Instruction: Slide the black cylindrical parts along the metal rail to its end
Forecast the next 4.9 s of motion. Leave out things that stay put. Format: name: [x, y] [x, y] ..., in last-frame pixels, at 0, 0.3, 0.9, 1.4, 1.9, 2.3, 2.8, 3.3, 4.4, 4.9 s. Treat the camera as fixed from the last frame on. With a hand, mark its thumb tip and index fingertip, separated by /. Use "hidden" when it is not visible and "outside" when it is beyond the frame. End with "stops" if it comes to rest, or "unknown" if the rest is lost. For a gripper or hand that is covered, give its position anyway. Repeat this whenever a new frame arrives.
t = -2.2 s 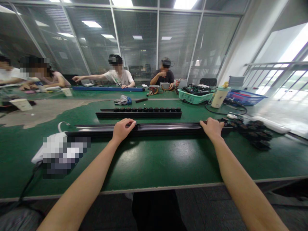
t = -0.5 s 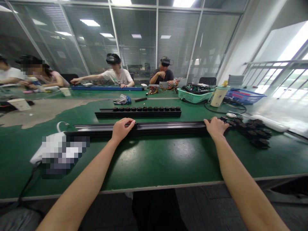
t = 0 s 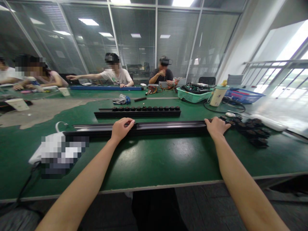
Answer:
black cylindrical part: [211, 121] [212, 121] [213, 120] [214, 121] [215, 120] [216, 119] [217, 120] [217, 119] [218, 121] [219, 121]
right hand: [207, 120]/[211, 122] [209, 119]/[213, 122] [211, 119]/[215, 121] [211, 119]/[216, 122] [212, 119]/[218, 121] [212, 119]/[219, 121] [214, 120]/[221, 121] [213, 120]/[222, 120] [211, 120]/[219, 121] [213, 122]/[216, 122]

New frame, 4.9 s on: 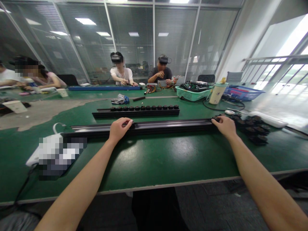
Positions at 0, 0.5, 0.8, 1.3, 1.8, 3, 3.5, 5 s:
black cylindrical part: [218, 119] [221, 119] [222, 118] [222, 119] [225, 119] [238, 118] [245, 119] hidden
black cylindrical part: [132, 126] [132, 126] [132, 126] [132, 126] [132, 126] [132, 126] [132, 126] [125, 125]
left hand: [132, 122]/[132, 122] [132, 122]/[132, 122] [132, 121]/[132, 122] [132, 122]/[132, 122] [132, 122]/[132, 122] [132, 122]/[132, 123] [132, 122]/[132, 123] [123, 119]/[126, 122]
right hand: [212, 120]/[215, 120] [216, 119]/[219, 119] [218, 119]/[221, 118] [219, 119]/[222, 119] [222, 118]/[226, 118] [235, 119]/[241, 119] [245, 122]/[248, 120] [126, 128]/[124, 120]

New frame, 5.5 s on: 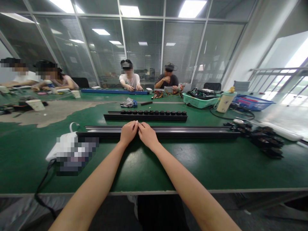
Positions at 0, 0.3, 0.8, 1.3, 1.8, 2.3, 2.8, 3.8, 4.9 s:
right hand: [140, 129]/[137, 125] [140, 129]/[137, 124] [142, 129]/[139, 126] [143, 128]/[142, 126] [144, 128]/[142, 126] [144, 129]/[142, 126] [143, 129]/[142, 126] stops

